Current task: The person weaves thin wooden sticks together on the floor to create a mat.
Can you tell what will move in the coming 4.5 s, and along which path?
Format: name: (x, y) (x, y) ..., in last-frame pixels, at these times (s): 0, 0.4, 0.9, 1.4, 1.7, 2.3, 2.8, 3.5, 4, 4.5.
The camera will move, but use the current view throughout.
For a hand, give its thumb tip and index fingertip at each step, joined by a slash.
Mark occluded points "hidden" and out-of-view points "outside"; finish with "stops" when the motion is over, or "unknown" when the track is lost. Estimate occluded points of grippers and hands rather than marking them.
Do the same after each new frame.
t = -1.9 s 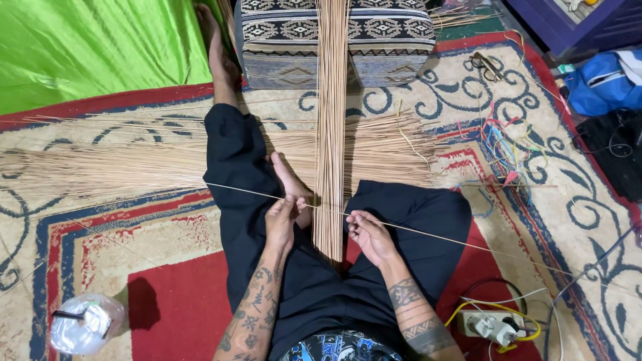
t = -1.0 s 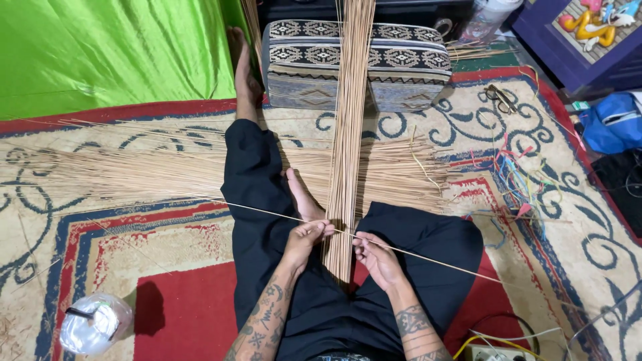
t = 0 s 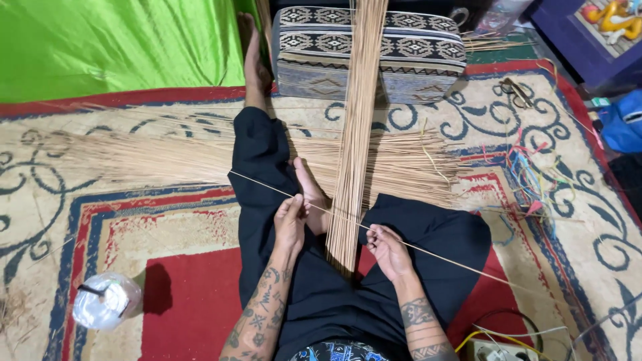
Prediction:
thin wooden stick: (331, 213) (325, 212) (317, 211) (306, 205) (301, 205) (286, 202) (271, 192) (260, 189) (261, 180) (255, 194)
left hand: (301, 198)/(302, 199) (310, 201)/(313, 202) (317, 203)/(321, 198) (320, 206)/(322, 201) (324, 212)/(325, 206) (305, 202)/(311, 202) (292, 196)/(296, 194) (311, 203)/(316, 203) (306, 200)/(309, 200) (313, 203)/(315, 204)
right hand: (376, 230)/(370, 224) (376, 229)/(371, 226) (372, 231)/(365, 226) (377, 229)/(372, 224) (377, 228)/(371, 224) (377, 228)/(369, 223) (388, 223)/(383, 219) (377, 228)/(372, 223) (350, 243)/(349, 237) (366, 232)/(372, 227)

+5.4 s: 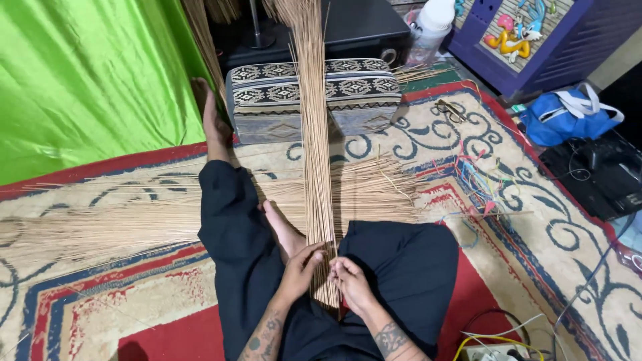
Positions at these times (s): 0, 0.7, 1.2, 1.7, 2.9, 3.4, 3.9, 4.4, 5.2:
thin wooden stick: (328, 186) (325, 166) (286, 162) (328, 176) hidden hidden hidden hidden hidden
thin wooden stick: hidden hidden hidden hidden hidden hidden (344, 213) (404, 203) (471, 248)
left hand: (320, 255)/(323, 243) (314, 252)/(318, 248) (316, 249)/(310, 239) (324, 255)/(324, 247) (319, 255)/(318, 251) (299, 227)/(296, 223) (298, 226)/(296, 222) (325, 225)/(325, 210) (368, 244)/(377, 242)
right hand: (337, 262)/(331, 263) (327, 274)/(322, 270) (319, 285)/(320, 284) (321, 280)/(321, 276) (351, 223)/(350, 222) (354, 225)/(353, 224) (392, 207)/(392, 207) (464, 190)/(459, 196) (449, 236)/(433, 227)

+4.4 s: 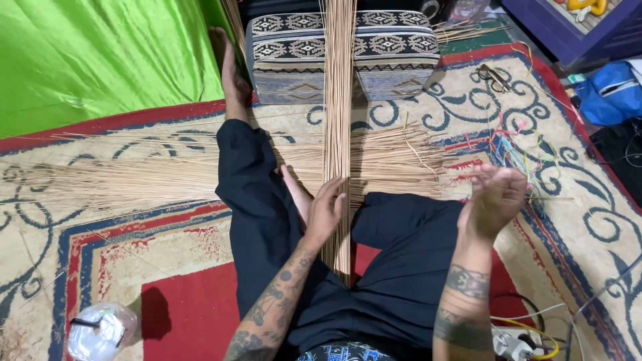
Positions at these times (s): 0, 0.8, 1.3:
thin wooden stick: (431, 178) (500, 232) (512, 268)
left hand: (342, 194)/(344, 178) (386, 216)/(396, 216) (391, 209)/(401, 199)
right hand: (504, 168)/(496, 175) (478, 218)/(461, 207) (506, 233)/(489, 226)

